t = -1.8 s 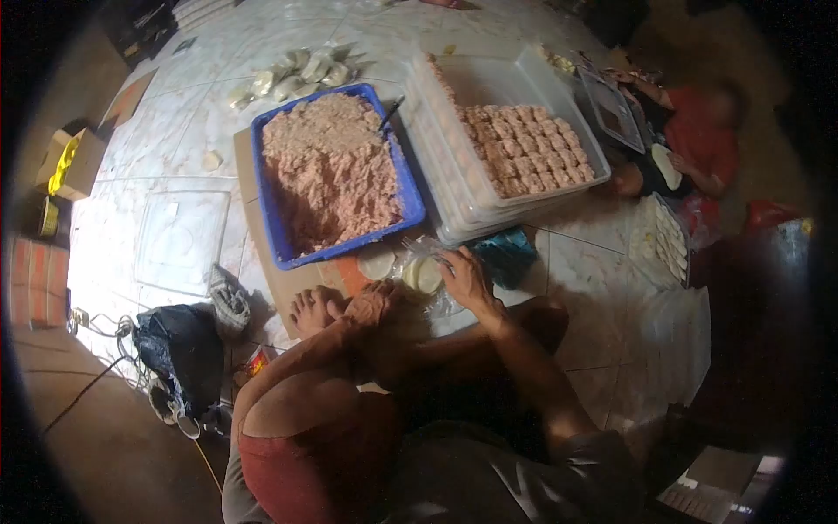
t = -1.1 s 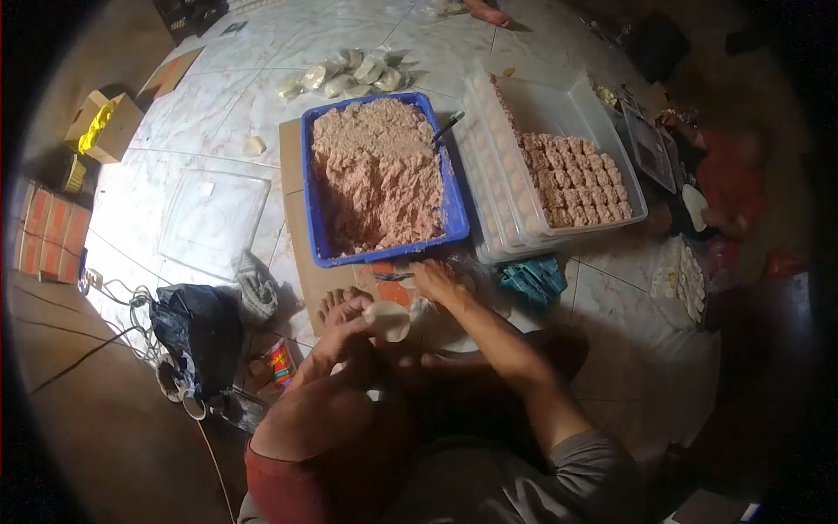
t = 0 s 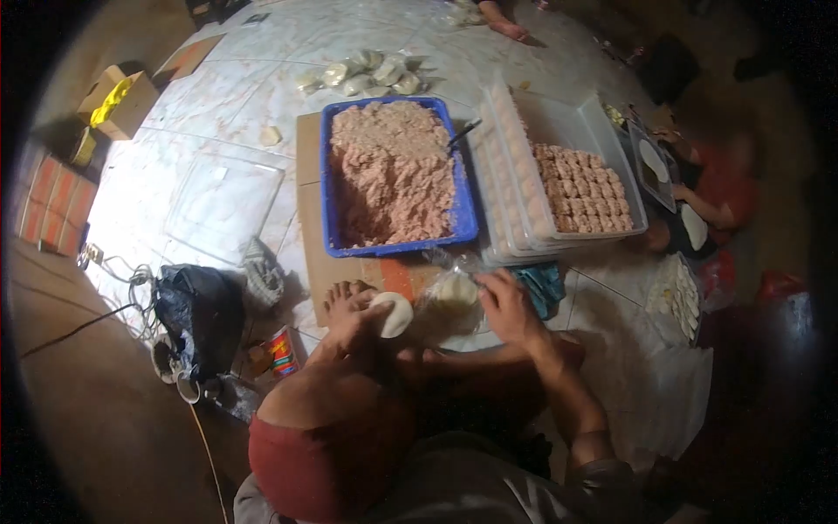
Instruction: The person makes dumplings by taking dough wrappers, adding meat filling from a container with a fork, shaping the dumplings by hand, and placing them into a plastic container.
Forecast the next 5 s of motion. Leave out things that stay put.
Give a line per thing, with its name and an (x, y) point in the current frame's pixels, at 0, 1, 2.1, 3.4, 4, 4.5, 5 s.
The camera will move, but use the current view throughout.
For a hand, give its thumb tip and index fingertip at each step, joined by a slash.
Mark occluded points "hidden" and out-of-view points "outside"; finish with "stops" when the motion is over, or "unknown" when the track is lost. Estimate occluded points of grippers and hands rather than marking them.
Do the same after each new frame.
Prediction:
black-handled fork: (462, 134) (462, 134) (429, 195) (421, 203) (397, 238) (395, 239) (400, 252)
metal spoon: (457, 266) (345, 169) stops
round dumpling wrapper: (392, 314) (400, 322) (396, 322) (388, 238) (366, 224) (369, 236) (367, 245)
left hand: (384, 305)/(369, 290) (393, 314)/(367, 290) (393, 311)/(355, 282) (339, 213)/(387, 217) (314, 204)/(369, 195) (321, 215)/(375, 211) (325, 220)/(376, 220)
right hand: (480, 290)/(477, 275) (375, 125)/(379, 125) (438, 200)/(433, 199) (442, 209)/(435, 198) (427, 262)/(421, 242) (423, 260)/(419, 255) (428, 264)/(422, 254)

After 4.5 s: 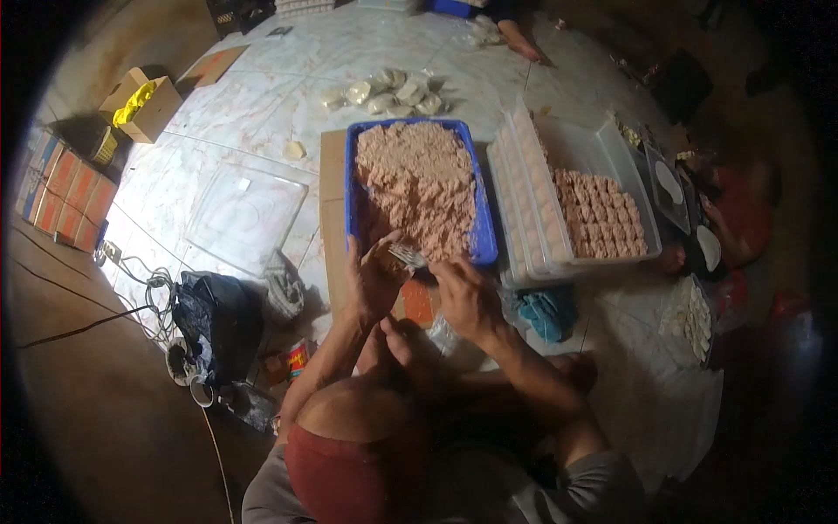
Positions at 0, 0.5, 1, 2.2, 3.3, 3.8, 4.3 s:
black-handled fork: (419, 261) (422, 274) (434, 280) (456, 297) (450, 303) (458, 302) (450, 309)
round dumpling wrapper: (393, 257) (390, 265) (411, 278) (420, 264) (398, 270) (408, 261) (421, 271)
left hand: (347, 234)/(400, 232) (351, 239)/(400, 241) (370, 242)/(428, 260) (443, 282)/(431, 256) (427, 282)/(415, 260) (446, 285)/(426, 251) (453, 288)/(429, 256)
right hand: (445, 282)/(441, 277) (449, 286)/(444, 276) (462, 290)/(449, 283) (463, 304)/(452, 300) (454, 319)/(442, 321) (460, 316)/(448, 317) (447, 311)/(440, 305)

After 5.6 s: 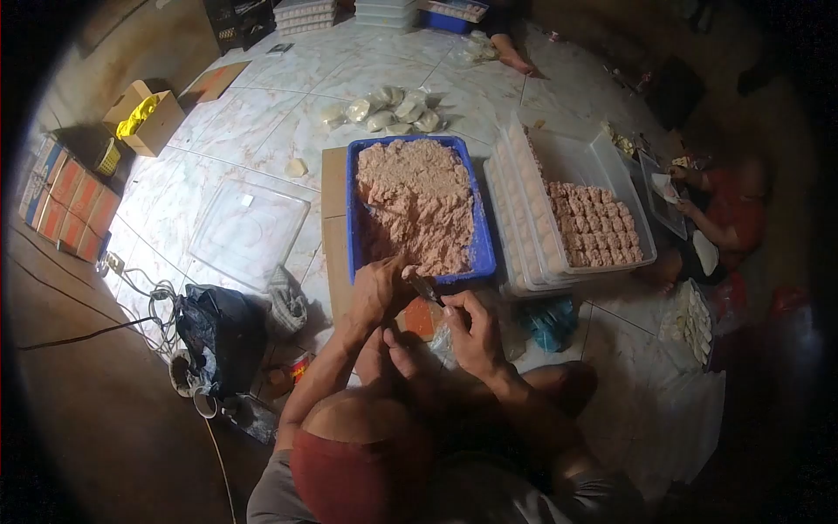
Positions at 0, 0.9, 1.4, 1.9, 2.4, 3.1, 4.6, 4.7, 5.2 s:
black-handled fork: (431, 295) (453, 295) (443, 296) (431, 296) (419, 296) (423, 298) (421, 234) stops
round dumpling wrapper: (406, 274) (416, 283) (401, 291) (367, 325) (378, 293) (400, 280) (609, 179) (623, 180) (609, 195)
left hand: (416, 274)/(405, 273) (433, 298)/(426, 276) (424, 308)/(413, 292) (392, 335)/(382, 325) (393, 305)/(385, 292) (412, 303)/(406, 280) (431, 328)/(430, 308) (438, 348)/(436, 333) (437, 355)/(434, 342)
right hand: (450, 306)/(448, 302) (465, 310)/(459, 301) (455, 309)/(452, 300) (393, 241)/(390, 239) (430, 306)/(432, 302) (445, 307)/(445, 301) (601, 191)/(601, 170) (618, 186)/(613, 170) (619, 194)/(618, 192)

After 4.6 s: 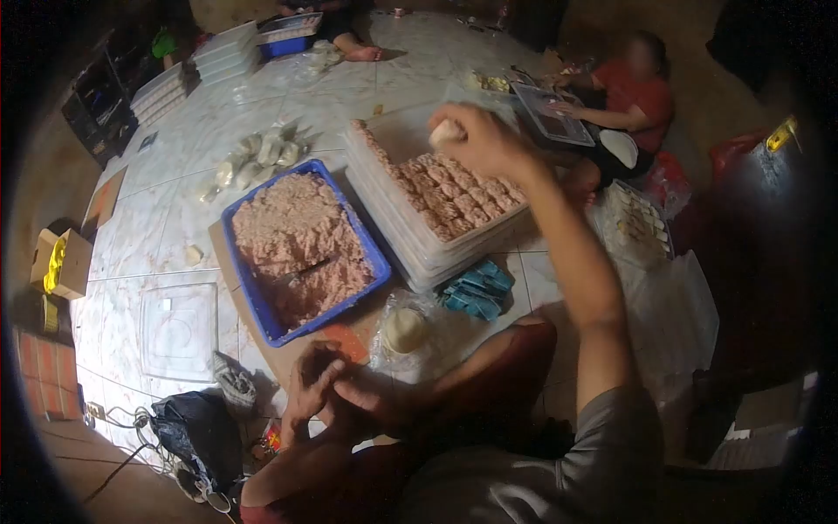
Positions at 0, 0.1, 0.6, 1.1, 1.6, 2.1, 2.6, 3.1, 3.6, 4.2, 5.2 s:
black-handled fork: (309, 271) (309, 271) (309, 271) (309, 271) hidden hidden hidden hidden hidden (298, 300) (303, 324)
round dumpling wrapper: (446, 134) (475, 124) (477, 144) hidden hidden hidden hidden hidden hidden hidden hidden
round dumpling wrapper: hidden hidden hidden hidden (361, 353) (343, 374) (349, 372) (349, 371) (275, 316) (239, 360) (283, 338)
left hand: (337, 361)/(332, 342) (356, 375)/(351, 361) (368, 378)/(363, 366) (386, 354)/(384, 333) (361, 360)/(361, 357) (338, 363)/(337, 345) (350, 371)/(329, 353) (343, 362)/(331, 347) (230, 320)/(275, 292) (208, 354)/(236, 335) (237, 327)/(285, 313)
right hand: (442, 150)/(434, 129) (470, 133)/(461, 119) (486, 138)/(487, 136) (331, 266)/(332, 260) (304, 275)/(299, 267) (296, 278)/(301, 277) (296, 279)/(299, 281) (298, 291)/(300, 291) (330, 309)/(315, 299) (326, 290)/(318, 288) (323, 317)/(314, 316)

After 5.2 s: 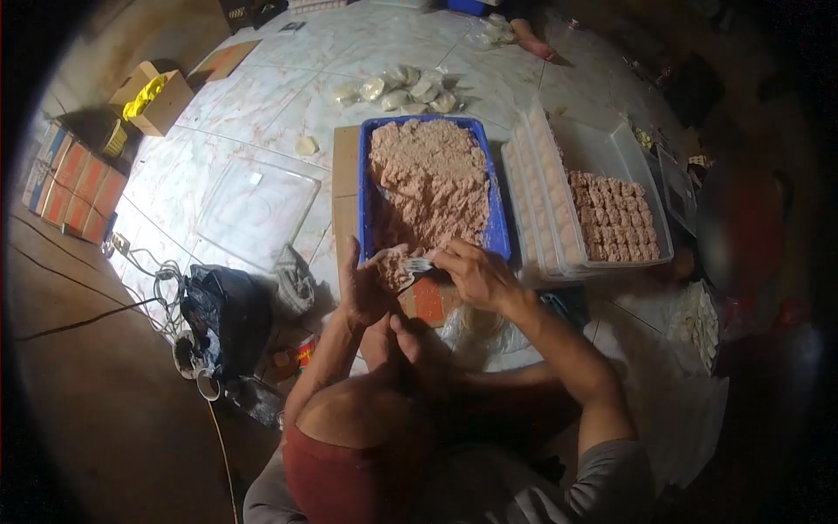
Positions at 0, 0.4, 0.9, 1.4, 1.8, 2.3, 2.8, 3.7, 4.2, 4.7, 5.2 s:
black-handled fork: (426, 265) (425, 299) (463, 282) (452, 293) (458, 296) (451, 304) (452, 302) (477, 278) (469, 284) (478, 279) (459, 293)
round dumpling wrapper: (394, 269) (414, 267) (449, 287) (411, 258) (410, 262) (415, 265) (421, 273) (426, 265) (435, 269) (439, 269) (438, 279)
left hand: (351, 234)/(408, 246) (366, 241)/(414, 246) (412, 241)/(449, 255) (435, 267)/(424, 249) (440, 275)/(424, 251) (445, 285)/(434, 262) (452, 294)/(438, 256) (454, 287)/(441, 257) (453, 286)/(445, 263) (457, 287)/(451, 263) (456, 293)/(452, 268)
right hand: (449, 268)/(440, 263) (451, 309)/(445, 293) (463, 286)/(460, 280) (463, 298)/(454, 289) (471, 304)/(462, 301) (460, 315)/(452, 311) (465, 318)/(456, 319) (491, 297)/(486, 284) (490, 298)/(486, 289) (487, 300)/(483, 293) (482, 303)/(479, 297)

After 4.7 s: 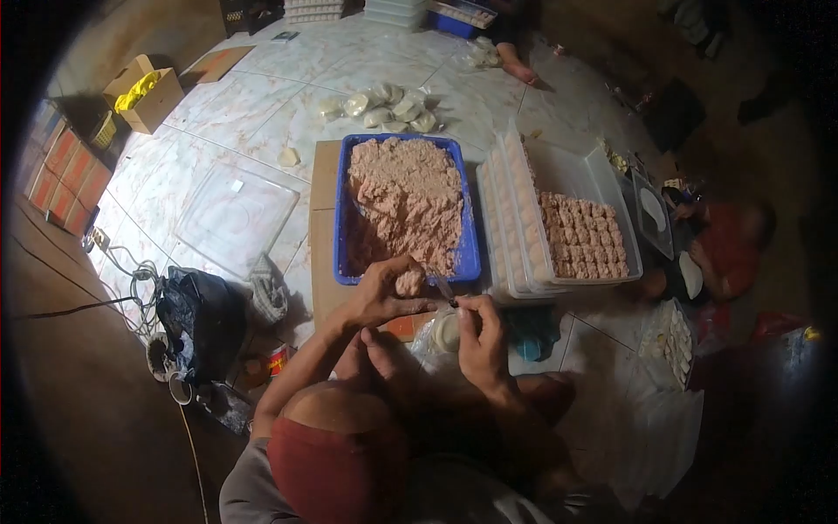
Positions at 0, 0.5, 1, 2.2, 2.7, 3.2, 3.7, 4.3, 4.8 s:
black-handled fork: (448, 293) (429, 307) (459, 291) (470, 330) (470, 330) (470, 330) (470, 330) (484, 333) hidden
round dumpling wrapper: (410, 282) (409, 292) (406, 283) (525, 266) (598, 180) (597, 200) hidden hidden hidden
left hand: (427, 300)/(421, 277) (426, 306)/(422, 282) (418, 305)/(409, 285) (434, 292)/(434, 272) (433, 354)/(433, 341) (441, 351)/(440, 340) (438, 345)/(437, 336) (436, 342)/(447, 328) (445, 338)/(451, 326)
right hand: (455, 313)/(452, 306) (451, 316)/(448, 310) (474, 311)/(472, 307) (521, 271)/(529, 247) (602, 190)/(593, 181) (604, 192)/(599, 186) (485, 264)/(483, 260) (500, 337)/(496, 332) (469, 204)/(471, 201)

